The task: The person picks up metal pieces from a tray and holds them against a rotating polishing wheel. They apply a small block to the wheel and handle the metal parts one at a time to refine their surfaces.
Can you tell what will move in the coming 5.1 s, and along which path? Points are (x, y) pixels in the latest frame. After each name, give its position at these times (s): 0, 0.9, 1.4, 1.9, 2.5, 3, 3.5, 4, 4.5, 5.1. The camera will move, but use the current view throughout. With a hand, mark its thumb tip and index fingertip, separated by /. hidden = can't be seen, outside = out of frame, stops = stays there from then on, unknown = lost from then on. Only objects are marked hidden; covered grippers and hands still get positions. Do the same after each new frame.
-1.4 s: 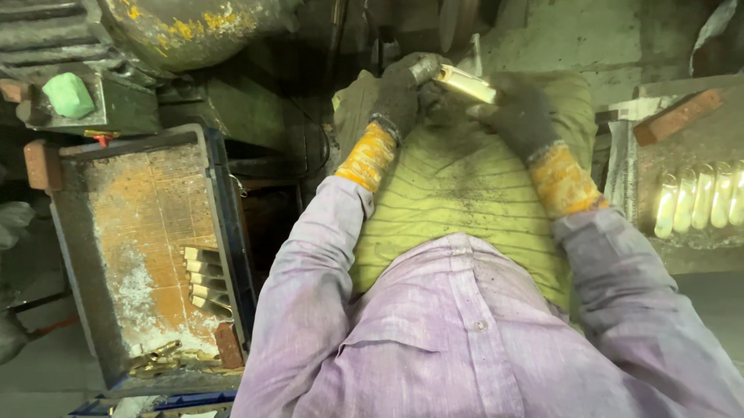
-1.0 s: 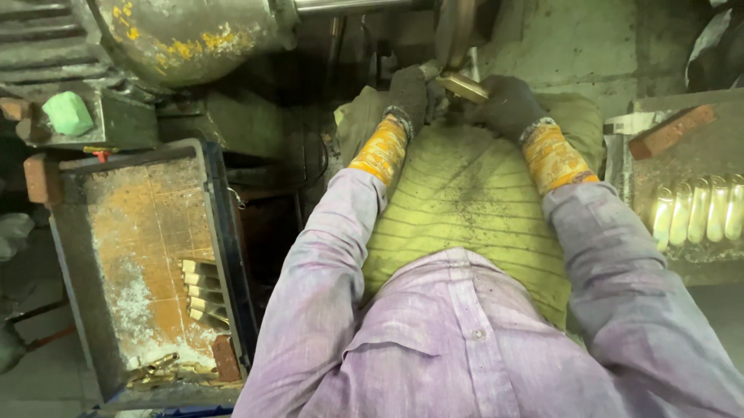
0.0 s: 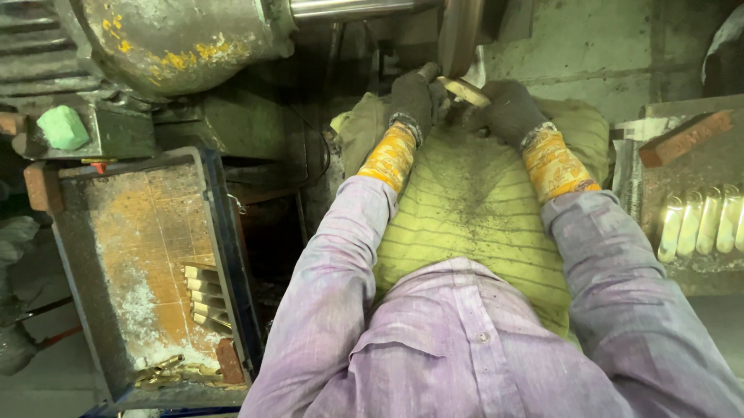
shiny brass handle: (466, 92) (474, 139) (487, 141) (473, 120) (462, 90) (464, 90) (467, 90) (468, 91) (462, 91) (469, 88)
left hand: (433, 64)/(440, 80) (406, 118)/(400, 95) (449, 105)/(462, 99) (446, 80)/(463, 88) (440, 68)/(453, 71) (432, 72)/(445, 78) (452, 84)/(442, 72) (445, 76)/(444, 74) (426, 67)/(445, 79) (449, 77)/(443, 70)
right hand: (469, 121)/(473, 114) (480, 173)/(492, 144) (481, 169)/(512, 152) (456, 152)/(469, 127) (442, 110)/(466, 96) (444, 104)/(460, 102) (452, 105)/(466, 98) (450, 103)/(461, 108) (444, 100)/(457, 97) (445, 102)/(456, 107)

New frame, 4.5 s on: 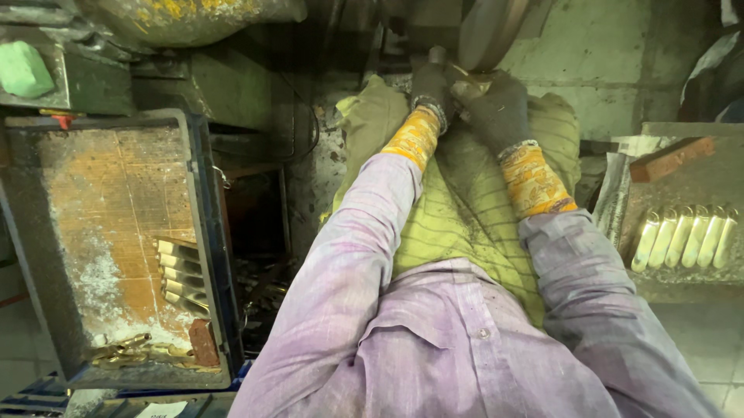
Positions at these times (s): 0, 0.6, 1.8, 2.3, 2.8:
shiny brass handle: (472, 79) (479, 78) (485, 85) stops
left hand: (436, 50)/(453, 65) (456, 65)/(449, 57) (459, 71)/(450, 50) (457, 53)/(453, 57) (458, 69)/(452, 51)

